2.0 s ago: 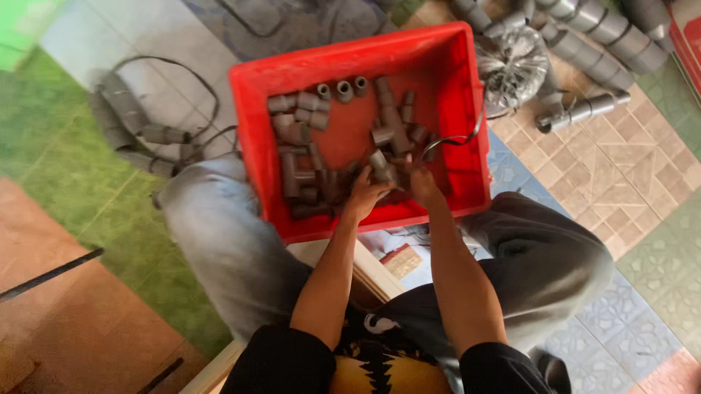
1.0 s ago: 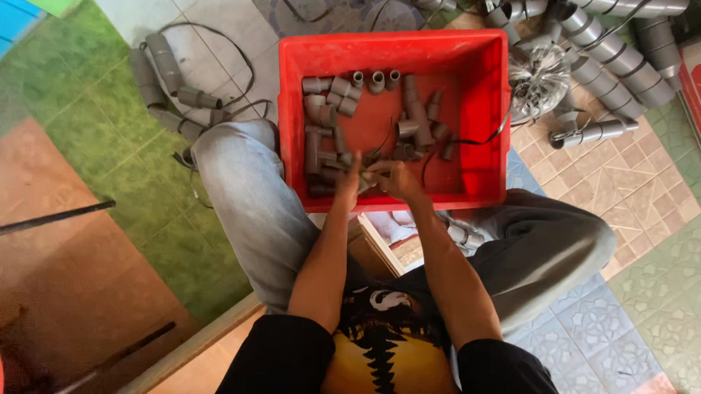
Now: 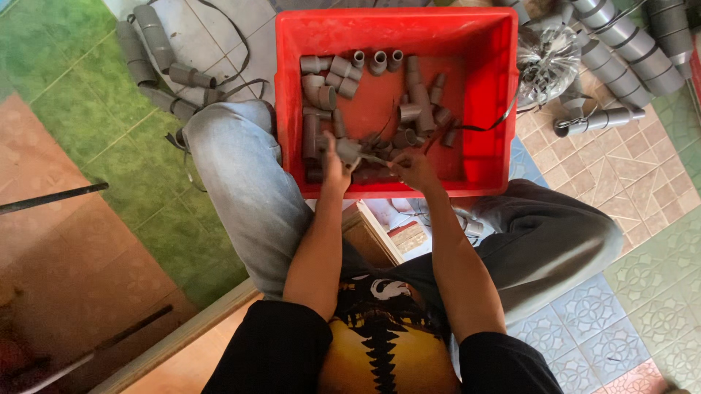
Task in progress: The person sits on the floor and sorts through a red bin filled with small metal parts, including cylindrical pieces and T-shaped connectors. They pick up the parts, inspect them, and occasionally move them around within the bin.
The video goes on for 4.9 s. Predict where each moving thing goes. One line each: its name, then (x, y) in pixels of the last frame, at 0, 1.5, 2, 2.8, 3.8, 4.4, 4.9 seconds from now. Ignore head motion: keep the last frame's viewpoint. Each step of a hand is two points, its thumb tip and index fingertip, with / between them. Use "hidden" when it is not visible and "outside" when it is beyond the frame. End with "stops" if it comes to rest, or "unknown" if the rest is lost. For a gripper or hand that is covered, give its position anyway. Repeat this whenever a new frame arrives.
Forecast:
thin metal scraping blade: (377, 161) (321, 128) (332, 130) (330, 125) (461, 136) hidden hidden
gray PVC reducer fitting: (347, 152) (375, 166) (377, 169) (371, 160) hidden hidden hidden
left hand: (325, 125)/(345, 136) (351, 128)/(354, 136) (363, 129)/(368, 138) (353, 127)/(367, 140) (413, 177)/(430, 171) (444, 129)/(447, 126) (454, 124)/(439, 109)
right hand: (382, 165)/(384, 163) (365, 188)/(376, 162) (366, 185)/(377, 164) (366, 168)/(365, 165) (456, 131)/(438, 149) (470, 108)/(452, 123) (464, 112)/(450, 126)

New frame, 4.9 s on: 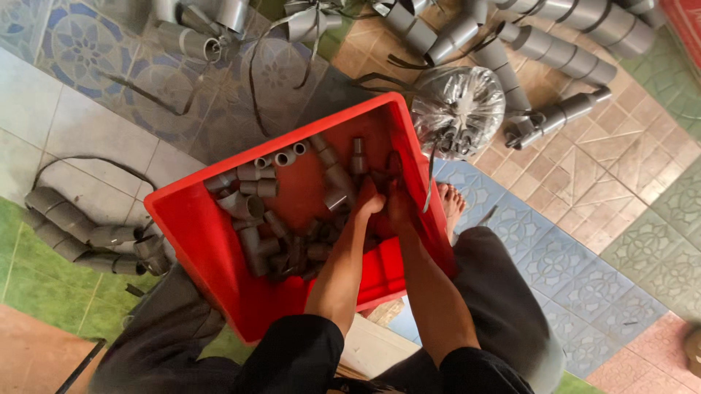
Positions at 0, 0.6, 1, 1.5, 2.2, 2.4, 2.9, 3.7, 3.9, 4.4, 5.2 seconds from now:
thin metal scraping blade: hidden (407, 217) (373, 253) (327, 302) (297, 325) (305, 322) (289, 314) (259, 301) (245, 316) (297, 292) (315, 246)
gray PVC socket fitting: hidden (372, 231) (334, 273) (318, 292) (274, 296) (262, 296) (308, 309) (314, 315) (327, 305) (335, 304) (350, 276)
left hand: (391, 192)/(371, 170) (374, 207)/(369, 218) (337, 256)/(335, 252) (309, 285)/(313, 271) (243, 294)/(265, 276) (232, 287)/(263, 275) (301, 307)/(300, 280) (281, 319)/(292, 300) (263, 319)/(293, 311) (317, 305)/(336, 311) (351, 257)/(359, 252)
right hand: (395, 178)/(388, 185) (396, 208)/(369, 206) (332, 273)/(344, 257) (316, 314)/(331, 299) (312, 335)/(312, 332) (314, 331)/(314, 326) (305, 356)/(315, 295) (297, 346)/(313, 305) (316, 332)/(326, 295) (322, 317)/(329, 295) (342, 271)/(344, 269)

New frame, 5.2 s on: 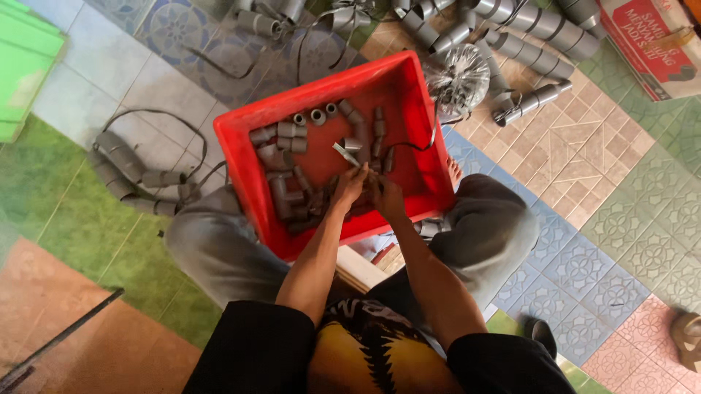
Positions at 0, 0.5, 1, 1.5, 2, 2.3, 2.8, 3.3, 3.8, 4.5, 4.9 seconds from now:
thin metal scraping blade: (347, 155) (361, 148) (373, 142) (383, 137) (353, 198) (332, 213) (329, 225) (327, 234) (342, 225) hidden hidden
gray PVC reducer coupling: hidden hidden hidden (368, 155) (342, 204) (315, 214) (302, 213) (298, 217) (323, 218) (327, 219) (337, 223)
left hand: (376, 158)/(380, 169) (394, 123)/(388, 131) (389, 97)/(379, 107) (374, 126)/(370, 135) (350, 179)/(342, 187) (314, 191)/(301, 203) (279, 195)/(298, 198) (268, 204)/(281, 209) (318, 199)/(317, 201) (334, 209)/(330, 203) (342, 213)/(341, 206)
right hand: (367, 176)/(367, 182) (396, 116)/(390, 134) (403, 104)/(401, 103) (379, 138)/(373, 150) (341, 200)/(342, 197) (335, 227)/(335, 219) (340, 235)/(336, 228) (336, 242)/(330, 232) (325, 256)/(329, 214) (334, 259)/(352, 211) (323, 248)/(340, 217)

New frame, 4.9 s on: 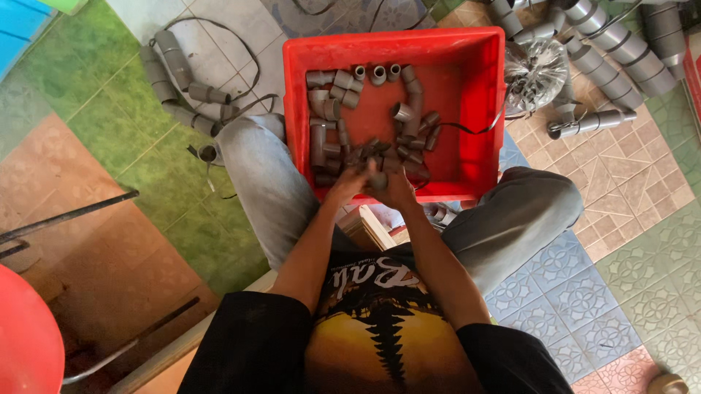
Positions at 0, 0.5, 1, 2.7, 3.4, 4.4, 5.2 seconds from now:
thin metal scraping blade: hidden (350, 164) (355, 168) hidden hidden hidden (390, 176)
gray PVC stepped reducer: hidden hidden hidden hidden (360, 110) (365, 175) (348, 173)
left hand: (388, 168)/(385, 164) (333, 138)/(347, 148) (331, 140)/(345, 150) (352, 86)/(350, 70) (375, 115)/(361, 109) (368, 157)/(352, 171) (338, 146)/(351, 158)
right hand: (357, 198)/(379, 176) (371, 200)/(385, 176) (362, 180)/(364, 175) (380, 85)/(373, 81) (374, 85)/(378, 93) (358, 183)/(362, 163) (383, 180)/(384, 181)

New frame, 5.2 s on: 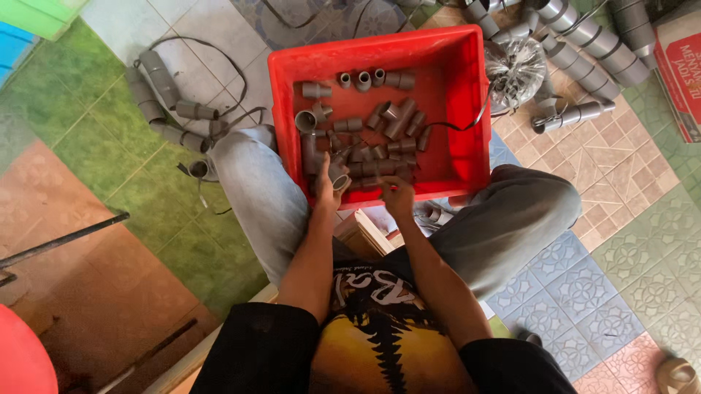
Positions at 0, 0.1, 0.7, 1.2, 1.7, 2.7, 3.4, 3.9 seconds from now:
thin metal scraping blade: (380, 177) (380, 179) (354, 183) (358, 184) (374, 177) (369, 183) (322, 167) (341, 170)
gray PVC stepped reducer: (338, 177) (344, 174) (319, 169) (322, 171) (320, 171) (346, 173) (380, 184) (386, 181)
left hand: (327, 151)/(340, 162) (339, 153)/(346, 163) (306, 149)/(312, 159) (299, 150)/(318, 159) (300, 153)/(317, 159) (350, 156)/(345, 158) (307, 149)/(323, 152) (330, 147)/(350, 151)
right hand: (374, 182)/(374, 182) (372, 181)/(376, 180) (362, 198)/(361, 192) (373, 194)/(372, 190) (378, 183)/(377, 180) (355, 186)/(367, 166) (368, 201)/(383, 177) (376, 180)/(375, 174)

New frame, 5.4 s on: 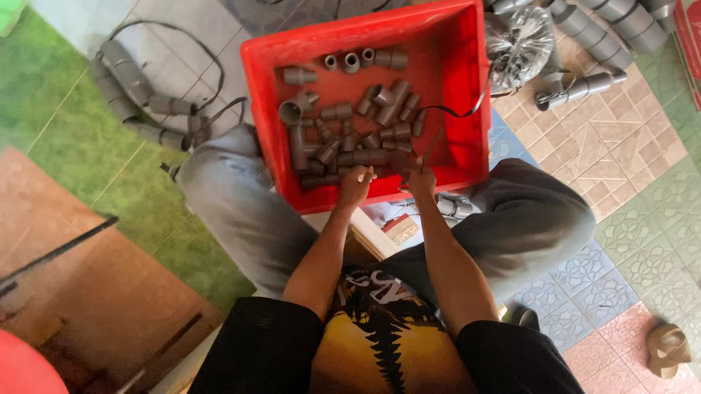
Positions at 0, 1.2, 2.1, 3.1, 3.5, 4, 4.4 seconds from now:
thin metal scraping blade: (432, 147) hidden hidden (351, 193) (355, 190) (367, 184) hidden
gray PVC reducer fitting: hidden hidden (363, 156) (324, 174) (320, 177) (337, 176) (361, 183)
left hand: (380, 164)/(382, 170) (400, 148)/(394, 162) (360, 138)/(354, 150) (304, 156)/(306, 167) (292, 160)/(306, 171) (324, 154)/(333, 157) (359, 172)/(359, 168)
right hand: (415, 159)/(410, 174) (398, 132)/(402, 153) (364, 148)/(370, 166) (356, 202)/(356, 203) (365, 199)/(360, 198) (364, 194)/(363, 184) (346, 212)/(359, 180)

